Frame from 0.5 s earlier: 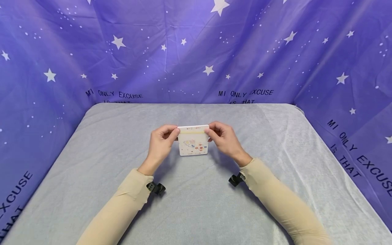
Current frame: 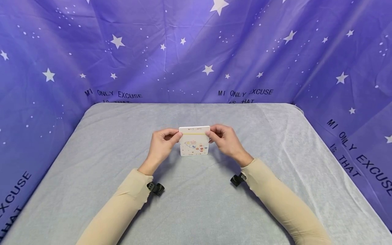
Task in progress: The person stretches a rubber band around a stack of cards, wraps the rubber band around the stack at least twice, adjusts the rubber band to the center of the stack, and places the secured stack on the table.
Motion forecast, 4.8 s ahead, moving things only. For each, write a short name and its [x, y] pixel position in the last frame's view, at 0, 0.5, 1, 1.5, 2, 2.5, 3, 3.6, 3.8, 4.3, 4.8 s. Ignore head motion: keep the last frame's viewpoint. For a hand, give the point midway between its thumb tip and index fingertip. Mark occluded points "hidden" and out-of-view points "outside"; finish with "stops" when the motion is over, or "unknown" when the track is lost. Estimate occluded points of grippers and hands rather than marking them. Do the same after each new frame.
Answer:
yellow rubber band: [194, 134] [194, 135] [195, 136] [195, 135] [194, 136] [195, 137] [194, 141] stops
left hand: [184, 133] [183, 136] [184, 136] [183, 133] [183, 138] [183, 135] [184, 144] [184, 141] [183, 140] [182, 149] [183, 145]
right hand: [209, 134] [209, 136] [209, 138] [210, 135] [209, 140] [211, 137] [211, 142] stops

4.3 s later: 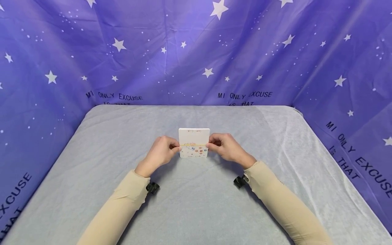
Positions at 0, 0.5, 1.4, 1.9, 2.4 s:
stack of white floral cards: [194, 143] [194, 143] [194, 146] [194, 150] [194, 152]
left hand: [183, 150] [183, 147] [183, 142] [184, 147] [184, 147]
right hand: [210, 147] [210, 147] [209, 139] [208, 144] [207, 151]

